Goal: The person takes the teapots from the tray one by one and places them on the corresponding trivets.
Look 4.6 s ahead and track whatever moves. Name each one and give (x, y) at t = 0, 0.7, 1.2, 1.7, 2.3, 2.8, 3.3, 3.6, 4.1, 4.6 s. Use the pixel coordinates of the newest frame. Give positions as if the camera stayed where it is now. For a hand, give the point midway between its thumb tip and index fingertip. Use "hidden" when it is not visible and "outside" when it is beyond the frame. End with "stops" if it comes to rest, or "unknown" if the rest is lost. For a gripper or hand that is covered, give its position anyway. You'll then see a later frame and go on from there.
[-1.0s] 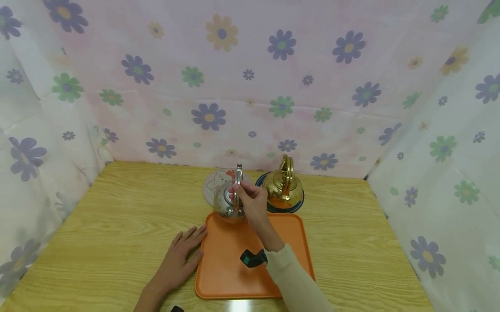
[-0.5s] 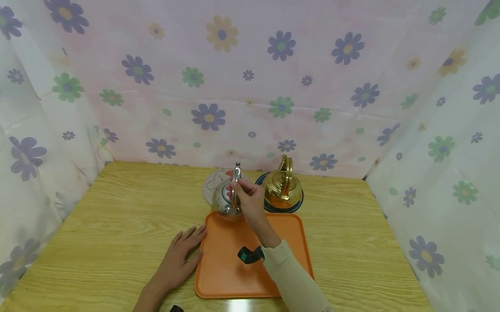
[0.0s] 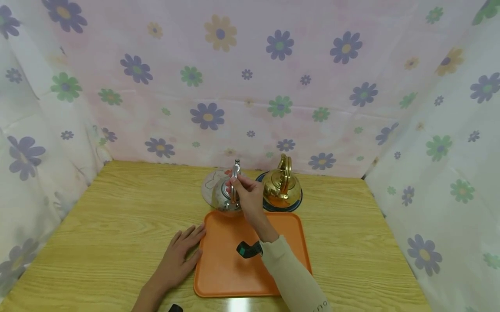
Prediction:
right hand: (225, 175) (224, 171) (223, 171) (221, 168) (217, 167) (217, 167) (219, 167) (219, 167) (220, 172) (226, 191)

